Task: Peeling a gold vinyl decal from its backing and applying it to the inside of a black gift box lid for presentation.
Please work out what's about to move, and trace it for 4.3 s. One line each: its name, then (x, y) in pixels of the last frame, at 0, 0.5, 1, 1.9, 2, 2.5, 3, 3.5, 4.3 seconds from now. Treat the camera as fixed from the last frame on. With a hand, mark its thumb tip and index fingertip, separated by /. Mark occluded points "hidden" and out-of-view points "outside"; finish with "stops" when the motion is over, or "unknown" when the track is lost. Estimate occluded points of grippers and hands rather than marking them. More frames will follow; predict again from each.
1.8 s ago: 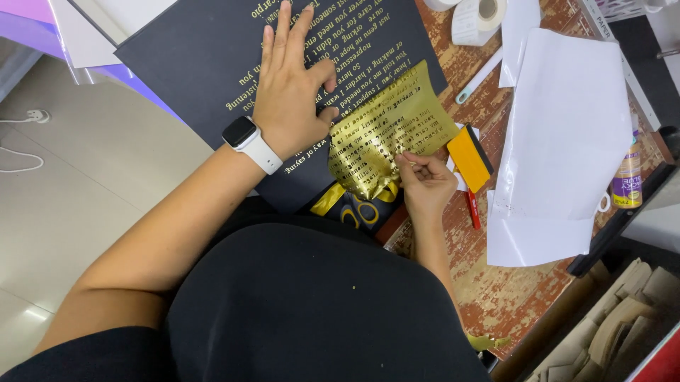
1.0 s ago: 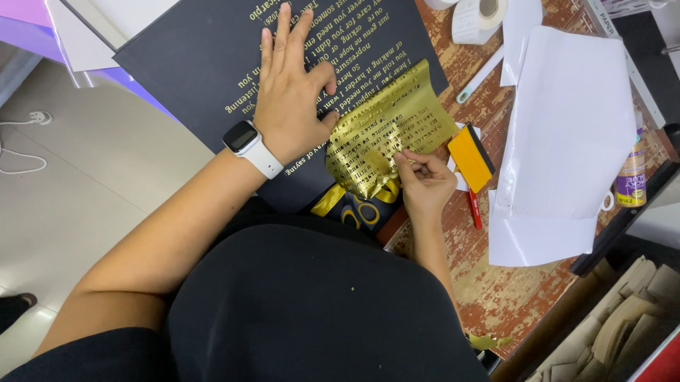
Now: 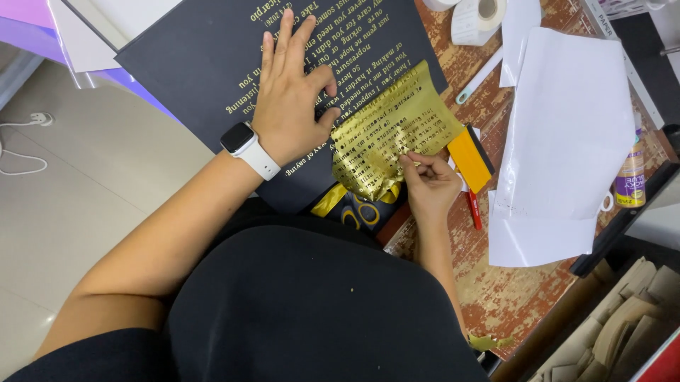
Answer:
left hand: (335, 107)/(328, 100) (339, 111)/(328, 98) (337, 117)/(327, 99) (337, 116)/(327, 99) (337, 117)/(327, 99) (342, 121)/(328, 99) stops
right hand: (403, 157)/(407, 154) (408, 158)/(412, 155) (411, 158)/(414, 155) (413, 158)/(416, 157) stops

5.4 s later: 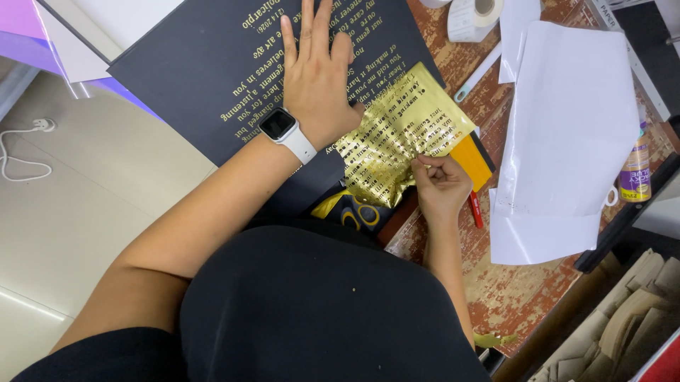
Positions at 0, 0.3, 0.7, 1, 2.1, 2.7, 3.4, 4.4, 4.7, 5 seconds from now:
left hand: (358, 103)/(346, 66) (356, 102)/(345, 63) (355, 102)/(344, 65) (356, 104)/(344, 65) (363, 108)/(385, 78) stops
right hand: (415, 160)/(417, 160) (415, 161)/(417, 161) (416, 161)/(418, 163) (417, 161)/(418, 163) (424, 158)/(415, 174) (430, 163)/(420, 186) (430, 166)/(418, 170) (431, 170)/(420, 187) stops

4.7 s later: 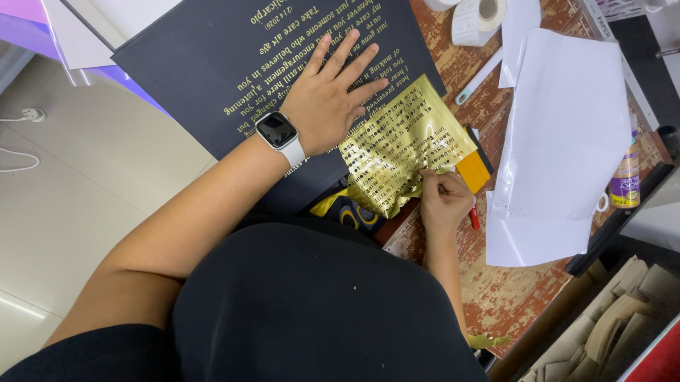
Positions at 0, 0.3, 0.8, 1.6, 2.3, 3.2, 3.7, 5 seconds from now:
left hand: (366, 109)/(388, 81) (366, 109)/(388, 81) (357, 111)/(382, 91) (365, 119)/(386, 87) (371, 122)/(384, 85) (366, 119)/(385, 86) stops

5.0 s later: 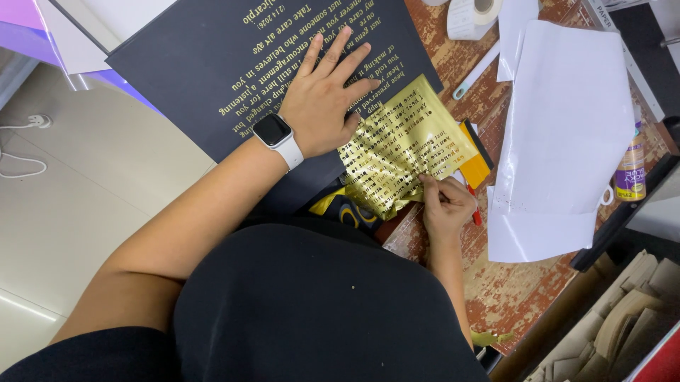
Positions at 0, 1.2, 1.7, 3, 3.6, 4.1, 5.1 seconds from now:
black gift box with gold-lettered hinged lid: (274, 84) (274, 84) (274, 84) (274, 77) (284, 57) (290, 55) (290, 55)
gold vinyl sheet with letter cutouts: (405, 146) (404, 148) (404, 150) (406, 156) (433, 175) (429, 185) (430, 196)
left hand: (358, 114)/(378, 83) (362, 113)/(377, 83) (358, 113)/(374, 88) (337, 119)/(356, 77) (343, 138)/(357, 115) (371, 132)/(387, 108) (370, 132)/(387, 108)
right hand: (429, 176)/(421, 180) (430, 177)/(420, 183) (428, 180)/(420, 188) (434, 183)/(428, 205) (446, 203)/(453, 199) (445, 215)/(446, 214) (441, 225)/(450, 222)

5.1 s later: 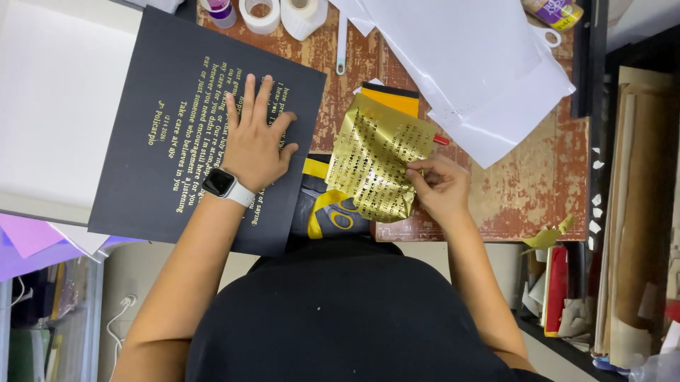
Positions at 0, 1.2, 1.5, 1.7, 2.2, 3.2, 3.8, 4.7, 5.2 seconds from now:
gold vinyl sheet with letter cutouts: (379, 157) (223, 210) (197, 209) (223, 200) (259, 179) (374, 165) (579, 224) (641, 189) (604, 184)
left hand: (296, 147)/(293, 121) (233, 209)/(223, 199) (182, 242)/(186, 178) (166, 222)/(209, 157) (188, 169)/(243, 130) (356, 178)/(350, 89) (344, 154)/(362, 137) (286, 145)/(288, 133) (212, 92)/(214, 88)
right hand: (406, 172)/(409, 164) (319, 200)/(304, 187) (352, 162)/(357, 156) (345, 156)/(354, 151) (304, 210)/(305, 180) (396, 161)/(375, 133) (578, 236)/(600, 211) (650, 197)/(674, 183) (587, 190)/(600, 202)

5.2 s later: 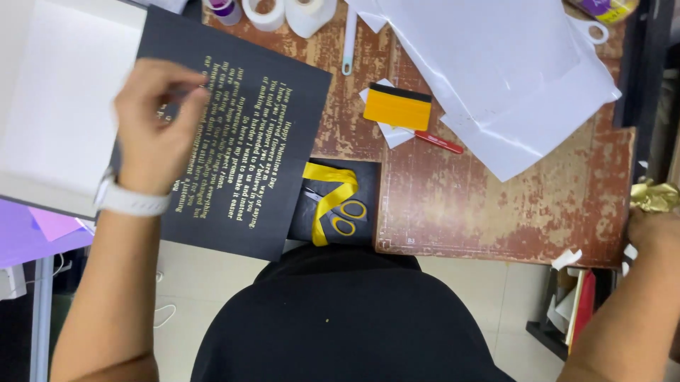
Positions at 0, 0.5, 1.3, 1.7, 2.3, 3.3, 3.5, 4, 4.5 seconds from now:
black gift box with gold-lettered hinged lid: (212, 136) (220, 140) (132, 132) outside (71, 169) (221, 102) (221, 100) (227, 98) (209, 102)
red craft knife: (439, 142) (439, 142) (439, 142) (439, 142) hidden (418, 133) (418, 134) (417, 147) (395, 166)
left hand: (202, 88)/(205, 84) (251, 54)/(247, 29) outside unknown
right hand: (631, 202)/(646, 216) (635, 215)/(636, 237) (164, 286)/(166, 255) (102, 231)/(91, 190) outside (409, 133)/(425, 116) (411, 128)/(427, 120) (419, 143)/(436, 131) (336, 236)/(349, 214)

